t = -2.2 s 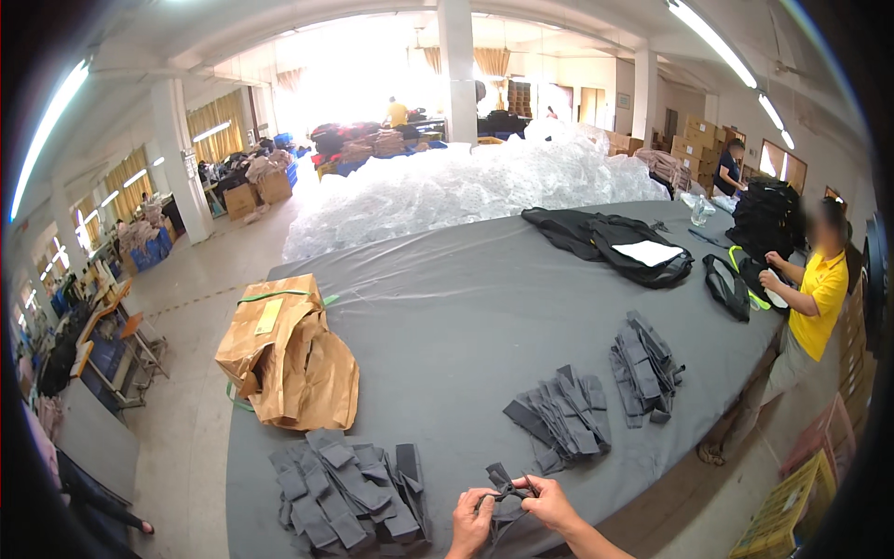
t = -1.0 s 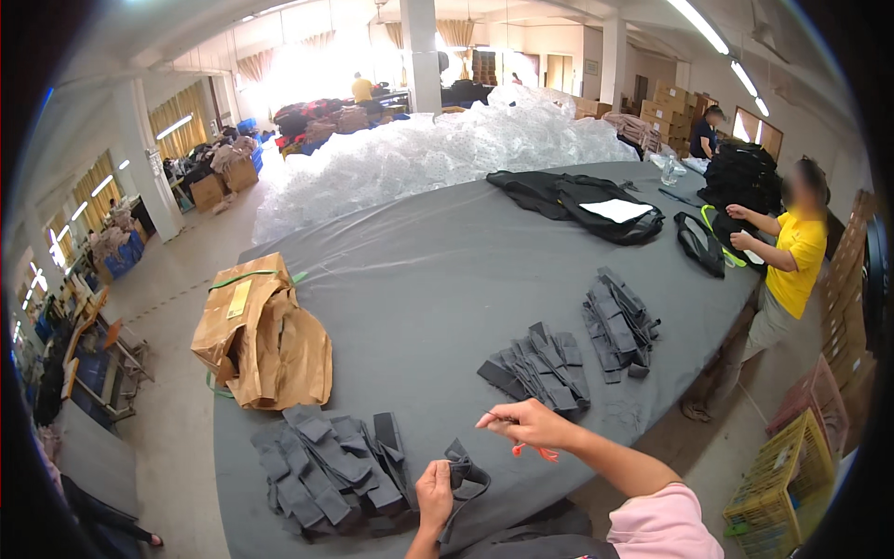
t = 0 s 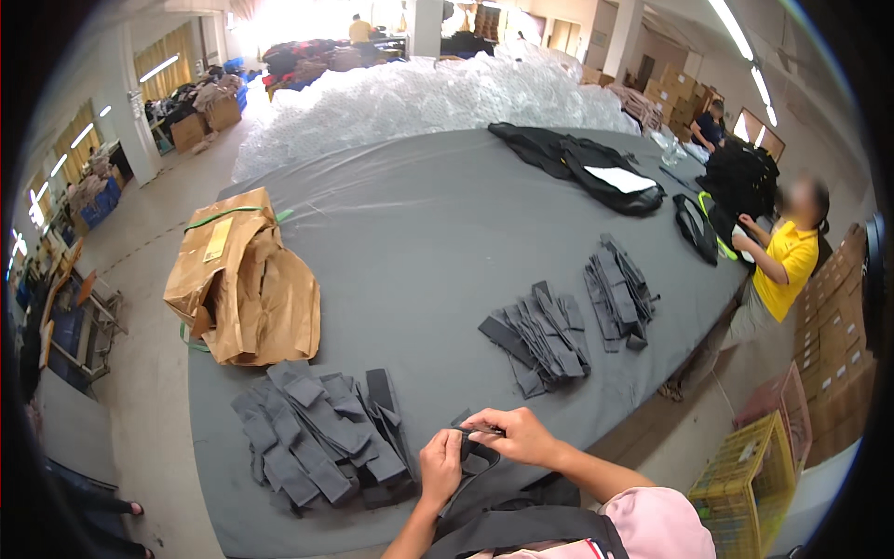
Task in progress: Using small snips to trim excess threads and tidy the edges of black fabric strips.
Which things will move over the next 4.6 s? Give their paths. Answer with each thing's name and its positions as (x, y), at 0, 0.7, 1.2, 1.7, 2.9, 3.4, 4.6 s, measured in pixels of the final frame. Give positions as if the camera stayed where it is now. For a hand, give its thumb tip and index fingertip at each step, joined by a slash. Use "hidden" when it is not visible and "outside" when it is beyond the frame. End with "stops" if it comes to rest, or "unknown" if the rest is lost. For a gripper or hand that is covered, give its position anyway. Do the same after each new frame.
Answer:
dark grey fabric strip: (474, 450) (493, 459) (502, 492) (499, 488) (493, 488) stops
thread snips with orange cord: (483, 429) (512, 439) (525, 466) (536, 454) (504, 467) (519, 462) (539, 461)
left hand: (455, 432)/(459, 439) (479, 430)/(488, 442) (504, 433)/(507, 455) (485, 447)/(499, 469) (480, 443)/(477, 469) (475, 445)/(475, 471) (479, 447)/(488, 473)
right hand: (473, 437)/(468, 420) (506, 450)/(503, 429) (528, 461)/(519, 452) (525, 465)/(527, 448) (522, 473)/(511, 459) (524, 470)/(519, 454) (542, 469)/(531, 454)

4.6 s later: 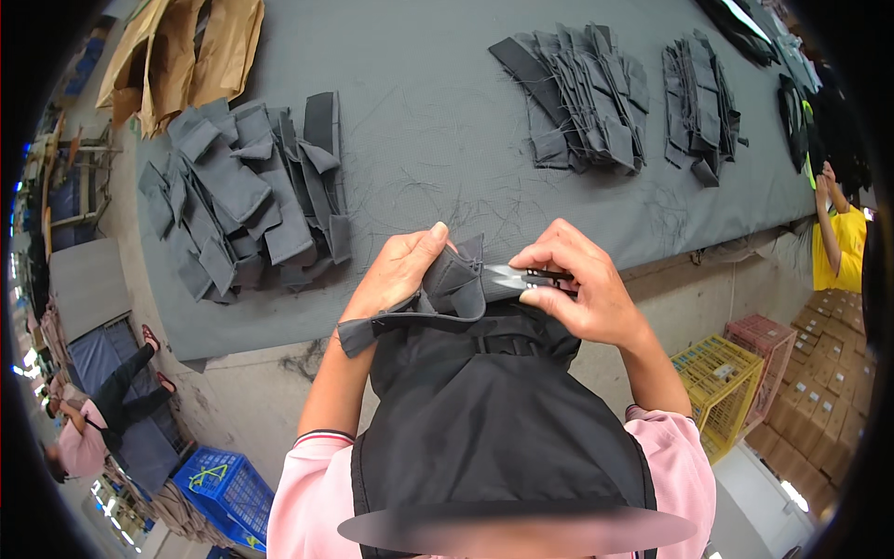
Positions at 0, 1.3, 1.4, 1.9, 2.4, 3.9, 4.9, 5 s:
dark grey fabric strip: (447, 291) (423, 344) (423, 345) (426, 346) (428, 347) (450, 293) (432, 220) (431, 213)
thread snips with orange cord: (531, 278) hidden hidden hidden hidden (582, 226) (516, 238) (522, 251)
left hand: (445, 221)/(454, 264) (461, 274)/(463, 308) (464, 276)/(468, 306) (465, 284)/(475, 307) (470, 285)/(472, 315) (442, 241)/(439, 268) (449, 265)/(416, 217) (448, 259)/(412, 211)
right hand: (531, 292)/(521, 261) (475, 320)/(478, 315) (475, 320)/(477, 315) (473, 327)/(475, 319) (478, 331)/(460, 318) (548, 228)/(555, 257) (500, 245)/(498, 220) (504, 259)/(508, 223)

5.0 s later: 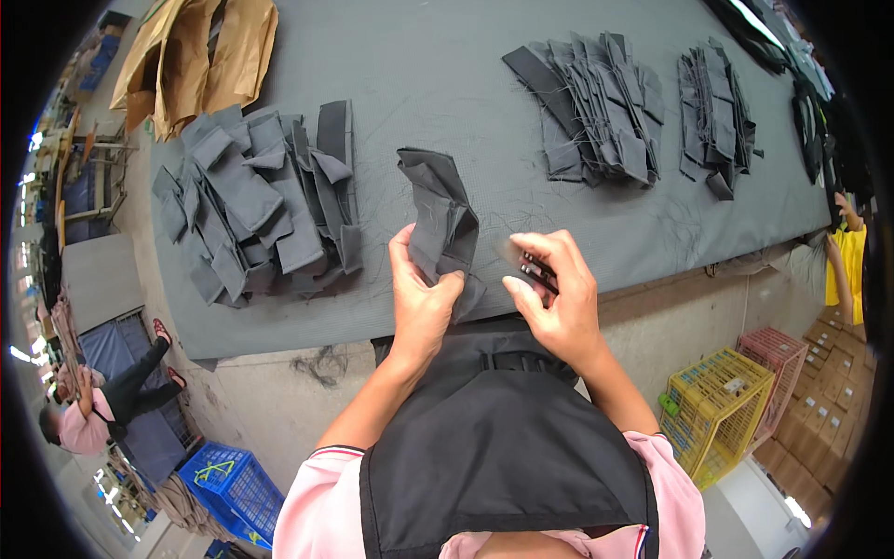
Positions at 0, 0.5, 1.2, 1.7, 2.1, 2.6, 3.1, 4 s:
dark grey fabric strip: (443, 226) (440, 222) (438, 222) (444, 206) (428, 226) (410, 222) stops
thread snips with orange cord: (532, 268) (485, 273) (502, 279) (496, 263) (497, 278) (478, 289) (470, 309) (471, 287)
left hand: (458, 273)/(424, 224) (462, 268)/(418, 222) (460, 268)/(419, 223) (452, 260)/(433, 212) (436, 237)/(440, 212) (387, 224)/(437, 208) (369, 220)/(424, 199) (381, 230)/(438, 213)
right hand: (514, 275)/(518, 240) (496, 290)/(494, 259) (498, 286)/(502, 259) (493, 276)/(499, 245) (470, 258)/(472, 251) (460, 301)/(475, 272) (472, 317)/(477, 295) (470, 296)/(474, 271)

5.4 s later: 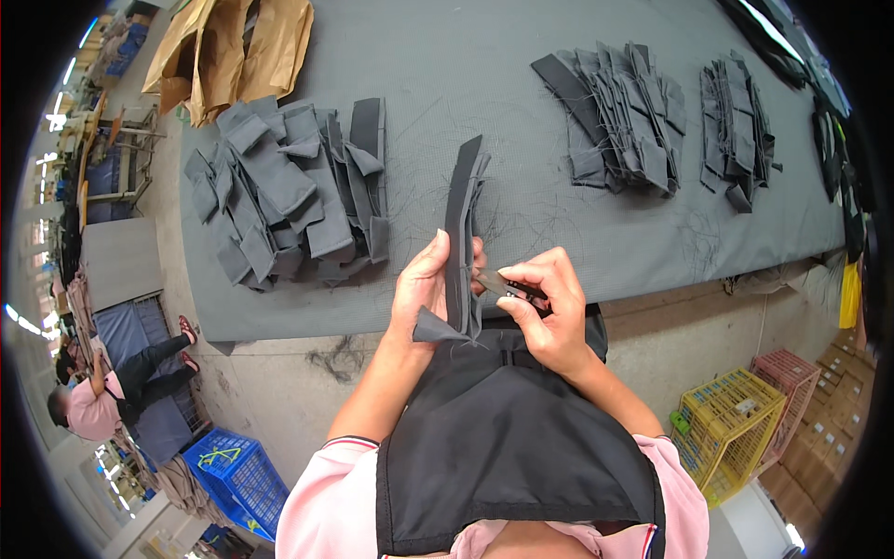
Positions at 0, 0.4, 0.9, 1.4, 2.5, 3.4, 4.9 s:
dark grey fabric strip: (462, 240) (473, 245) (465, 243) (476, 256) (481, 263) (479, 268) (490, 272)
thread snips with orange cord: (511, 289) (511, 293) (507, 302) (530, 304) (488, 303) (538, 265) (558, 280)
left hand: (433, 230)/(467, 229) (449, 234)/(475, 246) (445, 232)/(467, 236) (457, 236)/(478, 229) (476, 255)/(518, 245) (472, 259)/(486, 251) (503, 286)/(496, 251)
right hand: (504, 296)/(511, 272) (499, 300)/(509, 276) (507, 311)/(515, 285) (523, 311)/(530, 288) (480, 310)/(493, 291) (532, 273)/(539, 249) (549, 283)/(554, 266)

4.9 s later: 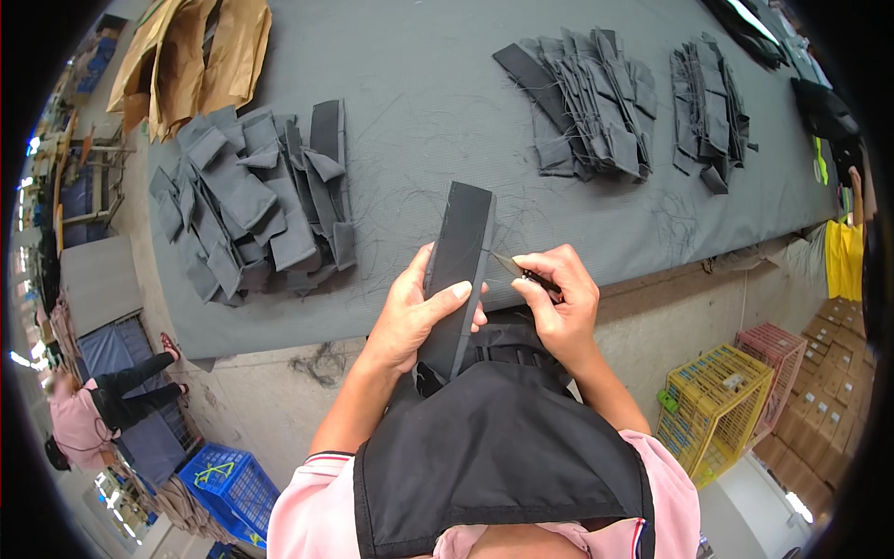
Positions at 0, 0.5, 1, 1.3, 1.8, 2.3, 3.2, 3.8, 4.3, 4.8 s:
dark grey fabric strip: (458, 273) (467, 273) (481, 273) (478, 295) (474, 284) (451, 295) (451, 273) (458, 292) (458, 257) (458, 258)
thread snips with orange cord: (529, 275) (501, 259) (532, 222) (558, 227) (555, 228) (552, 251) (544, 236) (528, 258) (534, 263) (537, 260)
left hand: (472, 286)/(463, 250) (485, 287)/(477, 247) (494, 294)/(483, 225) (486, 265)/(506, 229) (494, 277)/(505, 236) (452, 248)/(490, 217) (472, 277)/(476, 227) (463, 315)/(485, 263) (463, 286)/(466, 231) (464, 286)/(471, 235)
right hand: (520, 279)/(525, 262) (501, 266)/(505, 244) (513, 226)/(518, 206) (524, 228)/(517, 219) (520, 236)/(534, 236) (533, 254)/(549, 231) (522, 241)/(530, 215) (507, 277)/(516, 265) (522, 269)/(539, 240) (521, 265)/(533, 243)

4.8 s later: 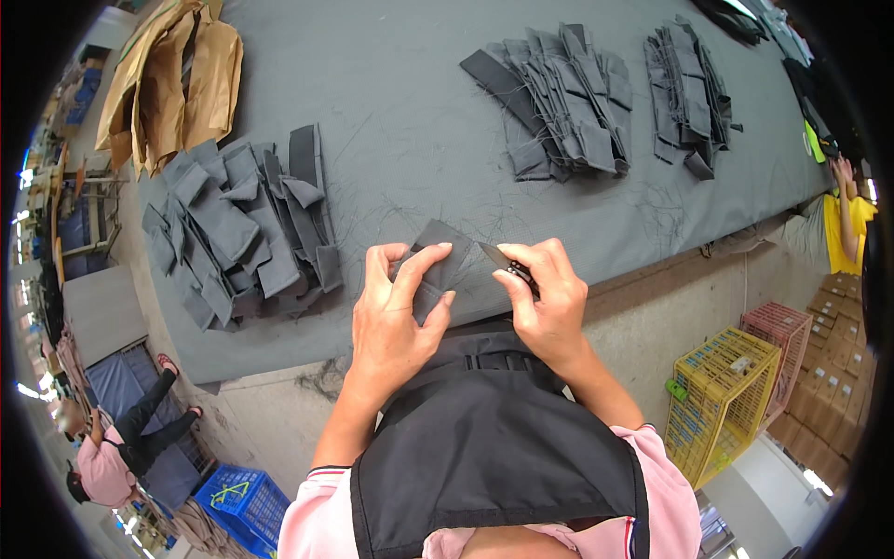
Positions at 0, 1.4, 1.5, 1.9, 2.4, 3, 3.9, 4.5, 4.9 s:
dark grey fabric strip: (436, 273) (429, 280) (429, 281) (426, 287) (433, 295) (434, 280) (445, 288) stops
thread snips with orange cord: (514, 267) (471, 269) (469, 268) (484, 274) (483, 275) (472, 274) (472, 274) (478, 276) (481, 306)
left hand: (445, 299)/(444, 249) (443, 288)/(439, 249) (444, 290)/(442, 251) (426, 289)/(441, 264) (425, 295)/(456, 276) (451, 291)/(426, 242) (464, 298)/(459, 257) (462, 302)/(450, 246) (457, 299)/(445, 262)
right hand: (500, 273)/(509, 250) (476, 280)/(475, 257) (476, 279)/(474, 256) (473, 282)/(475, 261) (468, 282)/(474, 262) (471, 280)/(474, 258) (475, 282)/(471, 260) (477, 286)/(476, 263) (464, 300)/(470, 292)

